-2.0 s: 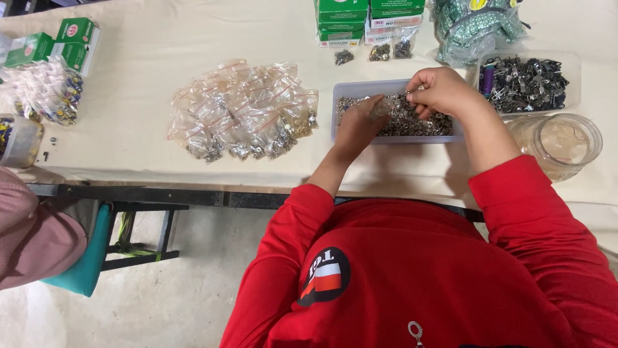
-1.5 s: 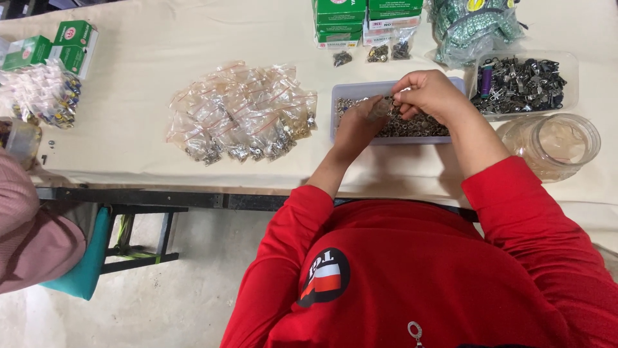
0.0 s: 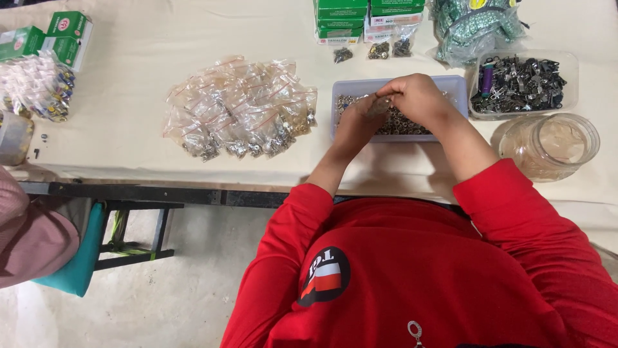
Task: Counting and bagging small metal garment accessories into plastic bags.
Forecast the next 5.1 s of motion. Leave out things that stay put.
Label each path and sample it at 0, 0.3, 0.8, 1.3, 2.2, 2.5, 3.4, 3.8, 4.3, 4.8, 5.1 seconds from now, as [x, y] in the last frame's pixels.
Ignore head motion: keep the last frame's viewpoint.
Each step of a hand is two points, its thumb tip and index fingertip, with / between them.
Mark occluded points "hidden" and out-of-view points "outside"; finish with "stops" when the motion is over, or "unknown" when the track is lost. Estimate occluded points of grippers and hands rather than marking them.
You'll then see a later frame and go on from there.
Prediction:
left hand: [388, 120]/[391, 95] [387, 115]/[384, 90] [390, 117]/[386, 90] [387, 110]/[381, 86] [382, 115]/[390, 100] [384, 116]/[387, 100] [389, 113]/[386, 95] stops
right hand: [395, 95]/[380, 93] [405, 85]/[396, 76] [404, 86]/[392, 79] [397, 86]/[392, 84] [398, 99]/[391, 95] [396, 93]/[390, 88] [391, 95]/[381, 95] [416, 110]/[412, 90] [414, 111]/[411, 108] [392, 94]/[386, 91] [392, 96]/[388, 95]

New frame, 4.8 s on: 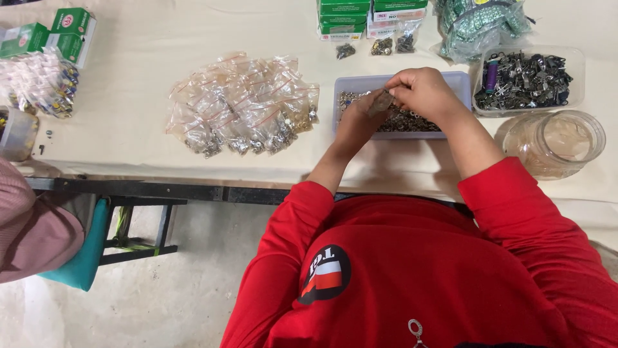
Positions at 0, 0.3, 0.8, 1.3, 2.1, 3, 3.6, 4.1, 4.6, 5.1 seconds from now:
small clear zip bag of metal snaps: [380, 102] [379, 103] [380, 103] [381, 103] [380, 103] [387, 100] [389, 110] [307, 119] [303, 109] [303, 109]
left hand: [392, 111]/[387, 89] [392, 116]/[388, 88] [389, 111]/[384, 87] [389, 111]/[386, 87] [390, 114]/[390, 93] [394, 105]/[396, 78] [397, 130]/[399, 124] [312, 122]/[320, 118] [284, 136]/[268, 111] [282, 132]/[252, 118]
right hand: [394, 90]/[389, 88] [395, 92]/[390, 92] [419, 125]/[421, 118] [406, 97]/[404, 94] [397, 88]/[390, 92] [405, 98]/[391, 95] [390, 96]/[385, 94] [433, 138]/[426, 113] [556, 149]/[543, 137] [547, 143]/[542, 138]

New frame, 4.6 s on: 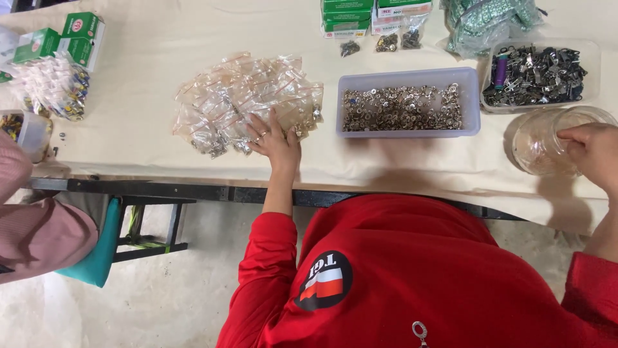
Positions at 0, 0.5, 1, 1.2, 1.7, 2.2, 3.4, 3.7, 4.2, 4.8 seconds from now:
small clear zip bag: hidden hidden [593, 134] [538, 95] [414, 123] [409, 129] [412, 146] [418, 153] [409, 167] [391, 181]
left hand: [288, 133]/[272, 109] [286, 129]/[256, 116] [319, 120]/[281, 96] [378, 127]/[371, 97] [409, 106]/[416, 107] [396, 117]/[395, 125] [408, 146]/[409, 140] [418, 151]/[421, 148] [418, 164]/[428, 161] [401, 188]/[416, 169]
right hand: [572, 143]/[558, 131] [562, 137]/[557, 132] [599, 114]/[596, 109] [572, 84]/[575, 80] [434, 141]/[440, 100] [415, 148]/[414, 142] [421, 152]/[422, 144] [423, 158]/[427, 153] [415, 169]/[410, 165] [394, 179]/[396, 189]

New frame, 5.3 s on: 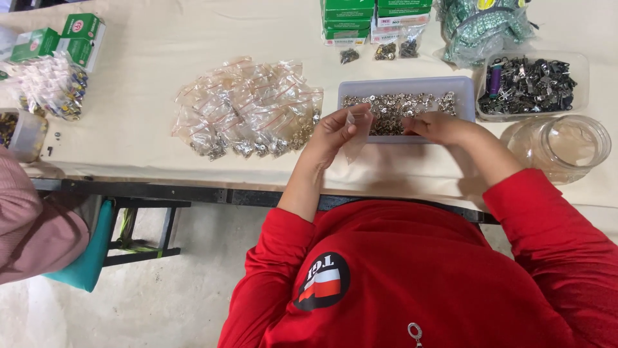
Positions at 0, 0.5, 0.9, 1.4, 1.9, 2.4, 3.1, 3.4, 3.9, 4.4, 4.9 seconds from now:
small clear zip bag: [356, 130] [345, 120] [347, 118] [382, 104] [389, 103] [391, 115] [395, 113] [392, 113] [387, 104] [392, 114] [379, 102]
left hand: [359, 127]/[365, 106] [342, 115]/[345, 91] [346, 114]/[348, 92] [393, 114]/[383, 84] [401, 117]/[393, 87] [399, 134]/[401, 102] [401, 128]/[400, 97] [387, 123]/[400, 109] [401, 116]/[400, 94] [402, 129]/[409, 111] [393, 109]/[388, 89]
right hand: [399, 118]/[405, 131] [352, 125]/[361, 126] [366, 127]/[375, 130] [411, 131]/[420, 105] [416, 99]/[408, 90] [405, 121]/[401, 120] [406, 116]/[405, 109] [399, 110]/[398, 114] [405, 117]/[390, 103] [397, 132]/[404, 129] [419, 106]/[418, 100]

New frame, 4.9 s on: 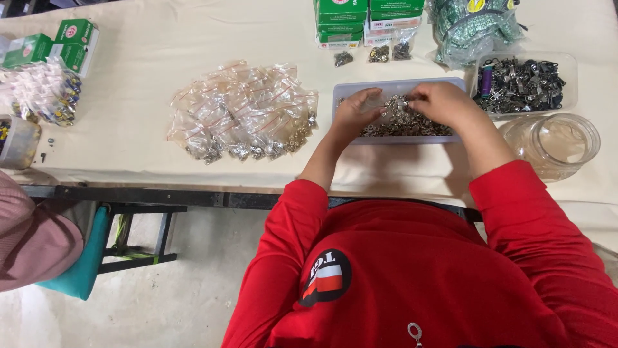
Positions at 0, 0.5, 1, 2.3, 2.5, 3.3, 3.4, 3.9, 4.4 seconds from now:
small clear zip bag: [373, 103] [377, 108] [379, 106] [383, 107] stops
left hand: [386, 110]/[381, 91] [385, 115]/[381, 92] [388, 113]/[383, 91] [397, 114]/[394, 92] [395, 116]/[391, 94] stops
right hand: [411, 106]/[410, 101] [415, 122]/[406, 120] [422, 98]/[420, 89] [401, 101]/[393, 91] [410, 96]/[406, 83] [406, 101]/[395, 91] [401, 100]/[388, 96] [407, 98]/[389, 94] [403, 96]/[387, 89]

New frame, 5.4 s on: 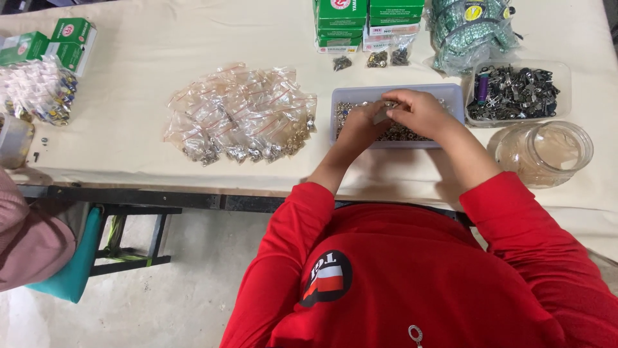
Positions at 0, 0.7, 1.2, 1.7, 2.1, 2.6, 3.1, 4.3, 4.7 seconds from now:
left hand: [392, 121]/[390, 104] [388, 122]/[385, 96] [389, 121]/[383, 93] [394, 120]/[387, 88] [393, 120]/[388, 88] [395, 122]/[388, 90] [395, 122]/[387, 89] [384, 115]/[373, 84] [390, 121]/[382, 89]
right hand: [392, 112]/[383, 97] [403, 133]/[397, 117] [413, 127]/[404, 121] [402, 104]/[397, 98] [402, 103]/[397, 93] [400, 107]/[391, 102] [401, 103]/[390, 100] [397, 144]/[397, 132] [412, 125]/[409, 120]

